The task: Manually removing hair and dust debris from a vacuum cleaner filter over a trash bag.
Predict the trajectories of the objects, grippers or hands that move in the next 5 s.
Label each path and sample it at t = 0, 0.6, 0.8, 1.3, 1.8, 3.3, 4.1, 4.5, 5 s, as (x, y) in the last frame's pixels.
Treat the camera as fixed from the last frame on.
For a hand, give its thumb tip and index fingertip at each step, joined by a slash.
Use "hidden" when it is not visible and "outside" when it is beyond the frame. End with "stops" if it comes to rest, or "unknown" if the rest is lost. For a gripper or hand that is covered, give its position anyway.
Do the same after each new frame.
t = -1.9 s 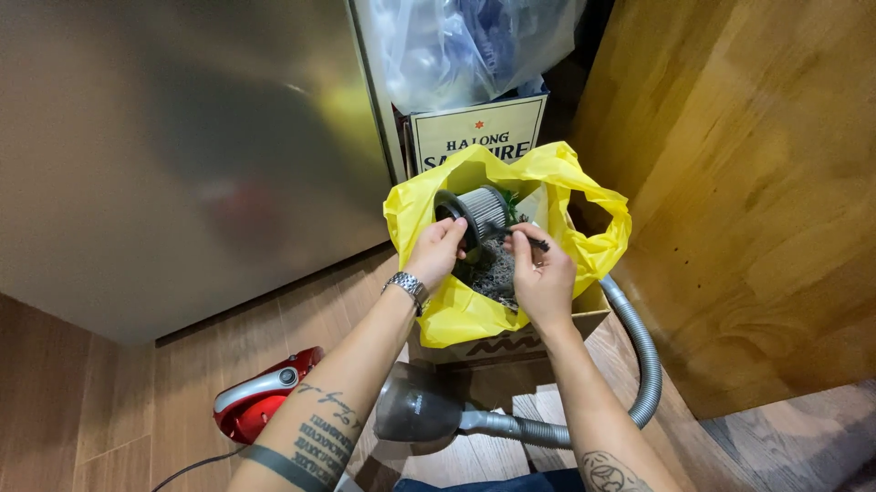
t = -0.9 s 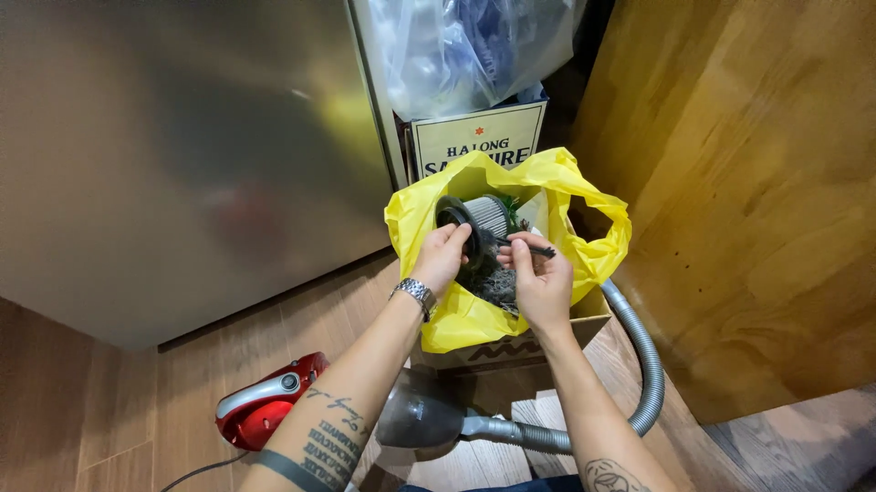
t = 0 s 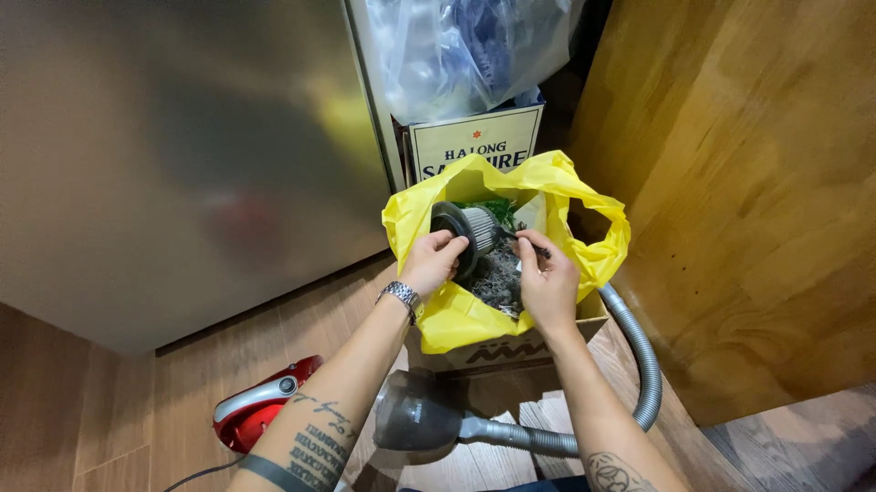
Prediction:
small black cleaning brush: (523, 241) (522, 248) (526, 237) (519, 250) (531, 240) (522, 241) (505, 256) (506, 254) (507, 249)
left hand: (467, 240)/(466, 250) (465, 218)/(467, 248) (462, 221)/(467, 249) (462, 230)/(466, 254) (461, 236)/(468, 253) (455, 235)/(463, 249) (455, 237)/(460, 252) (456, 236)/(460, 254) (459, 232)/(464, 247)
right hand: (525, 243)/(519, 237) (519, 243)/(509, 238) (530, 241)/(523, 232) (516, 247)/(508, 243) (532, 240)/(525, 234) (523, 240)/(514, 233) (503, 258)/(498, 248) (506, 254)/(499, 247) (508, 252)/(501, 242)

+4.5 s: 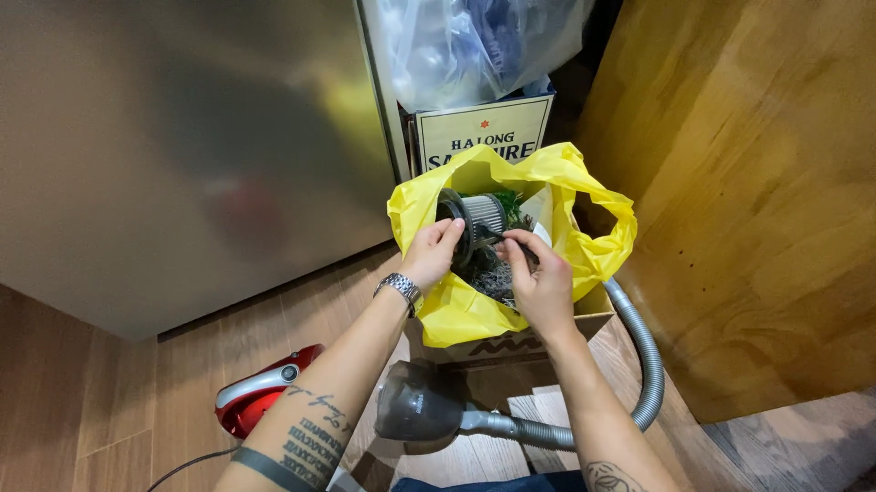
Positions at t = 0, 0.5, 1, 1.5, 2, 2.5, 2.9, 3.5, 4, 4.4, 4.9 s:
left hand: (460, 224)/(464, 242) (463, 220)/(468, 235) (471, 220)/(471, 234) (469, 223)/(471, 234) (474, 227)/(473, 220) (476, 226)/(469, 226) (476, 227)/(463, 227) (475, 221)/(468, 227) (471, 220)/(465, 230) (472, 218)/(464, 228) (463, 223)/(462, 236)
right hand: (511, 243)/(504, 236) (514, 241)/(507, 231) (516, 247)/(511, 229) (521, 252)/(513, 233) (520, 248)/(512, 238) (526, 241)/(518, 234) (532, 242)/(523, 234) (532, 249)/(528, 238) (524, 251)/(520, 239) (520, 255)/(512, 248) (525, 254)/(519, 244)

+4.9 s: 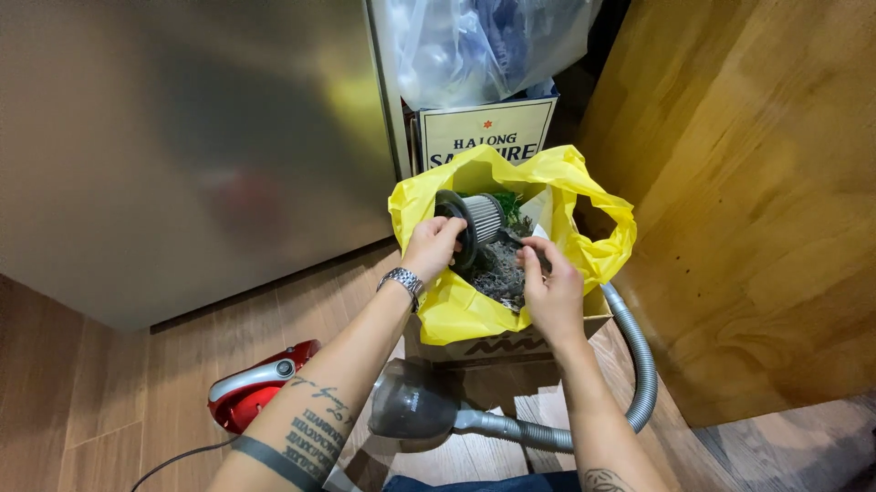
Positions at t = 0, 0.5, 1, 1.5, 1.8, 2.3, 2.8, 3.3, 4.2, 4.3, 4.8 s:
right hand: (528, 253)/(522, 243) (526, 242)/(522, 235) (528, 243)/(528, 233) (526, 240)/(526, 230) (521, 240)/(514, 234) (528, 238)/(525, 231) (514, 239)/(507, 235) (527, 236)/(522, 228) (523, 236)/(520, 228) (514, 238)/(507, 232) (524, 238)/(520, 230)

